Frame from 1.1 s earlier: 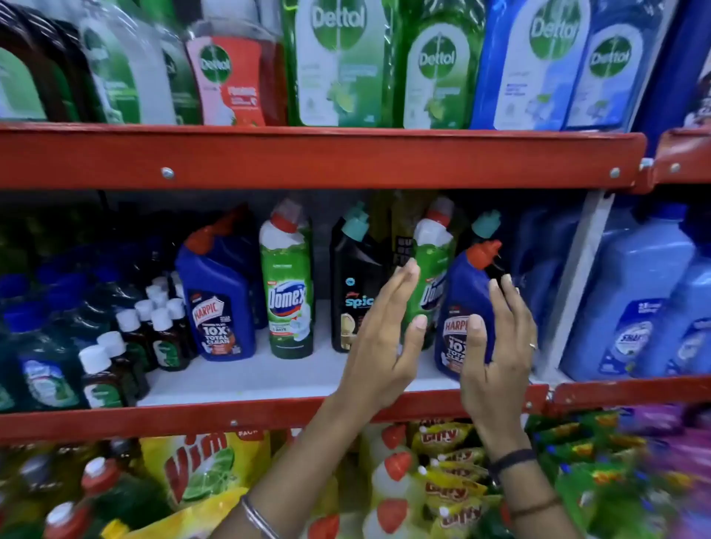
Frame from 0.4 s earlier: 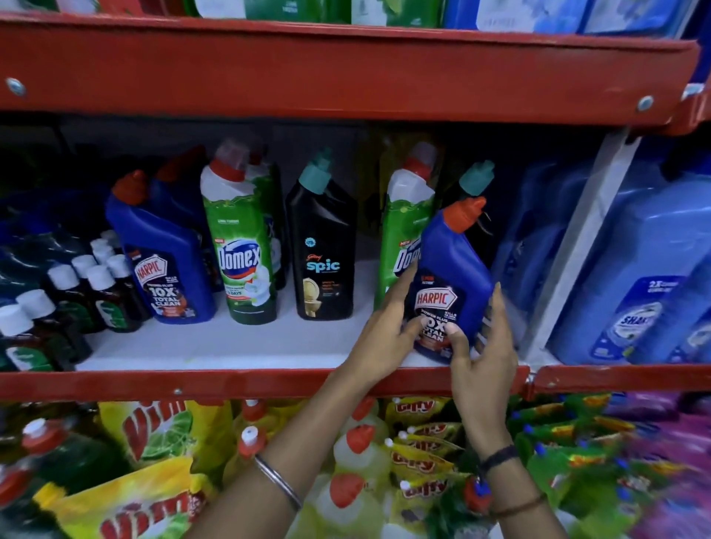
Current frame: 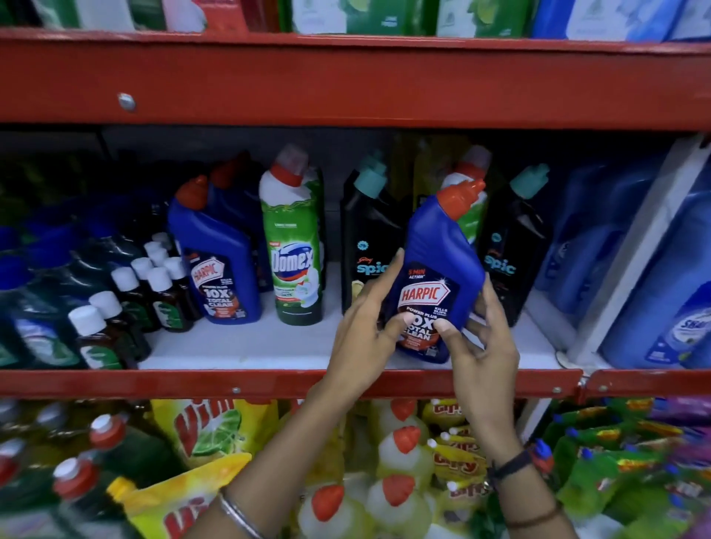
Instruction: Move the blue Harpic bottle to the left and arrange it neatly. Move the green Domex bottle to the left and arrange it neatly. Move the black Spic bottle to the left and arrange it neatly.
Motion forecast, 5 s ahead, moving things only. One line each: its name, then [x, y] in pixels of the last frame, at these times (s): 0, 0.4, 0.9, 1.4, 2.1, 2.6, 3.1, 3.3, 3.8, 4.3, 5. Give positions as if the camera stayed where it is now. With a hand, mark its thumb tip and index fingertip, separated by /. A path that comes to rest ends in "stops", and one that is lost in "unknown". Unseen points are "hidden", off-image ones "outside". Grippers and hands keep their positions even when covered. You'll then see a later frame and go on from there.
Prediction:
blue Harpic bottle: [435, 276] [275, 279] [197, 283] stops
green Domex bottle: [469, 220] [469, 220] [469, 220] [469, 220] [460, 234] [448, 251] [329, 259] [292, 259] [286, 263] stops
left hand: [412, 309]/[400, 248] [261, 317]/[230, 265] [188, 325]/[152, 266] [248, 318]/[228, 278] [443, 297]/[433, 251] [423, 305]/[413, 243] [308, 316]/[288, 262] [275, 316]/[251, 260] [273, 321]/[249, 270] [445, 306]/[444, 276] [475, 284]/[475, 250]
right hand: [440, 322]/[480, 277] [296, 316]/[313, 283] [215, 318]/[241, 283] [297, 304]/[309, 275] [468, 282]/[473, 250] [450, 293]/[470, 259] [337, 308]/[357, 269] [304, 306]/[319, 267] [298, 306]/[312, 273] [491, 297]/[518, 269] [512, 289]/[536, 257]

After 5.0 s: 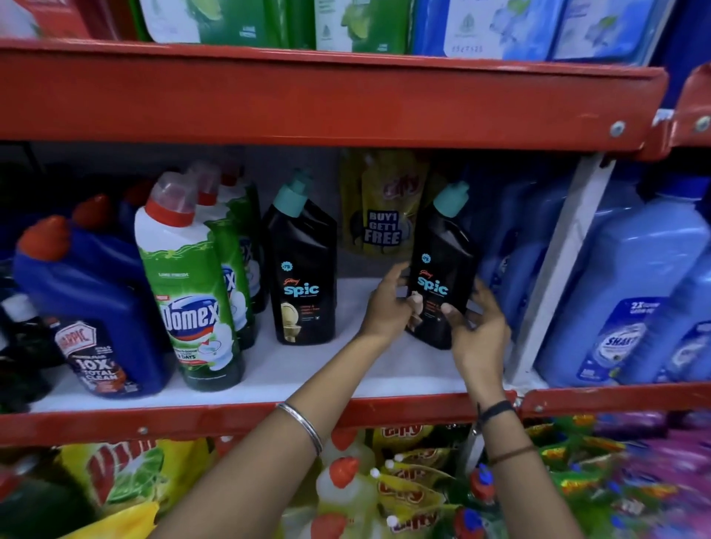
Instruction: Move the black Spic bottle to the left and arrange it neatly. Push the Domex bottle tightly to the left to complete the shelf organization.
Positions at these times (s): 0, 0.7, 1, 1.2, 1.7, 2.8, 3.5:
green Domex bottle: [187, 290] [187, 290] [187, 290] [187, 290] [187, 290] [179, 291] [170, 291]
black Spic bottle: [441, 273] [307, 287] [298, 294] [294, 296] stops
left hand: [411, 302]/[411, 266] [291, 324]/[256, 271] [279, 333]/[251, 281] [279, 332]/[247, 284] [264, 335]/[244, 289] [129, 350]/[143, 300] outside/[11, 306]
right hand: [446, 306]/[468, 273] [329, 325]/[343, 299] [317, 330]/[326, 305] [324, 327]/[325, 308] [341, 327]/[324, 313] [203, 344]/[196, 317] [93, 363]/[135, 321]

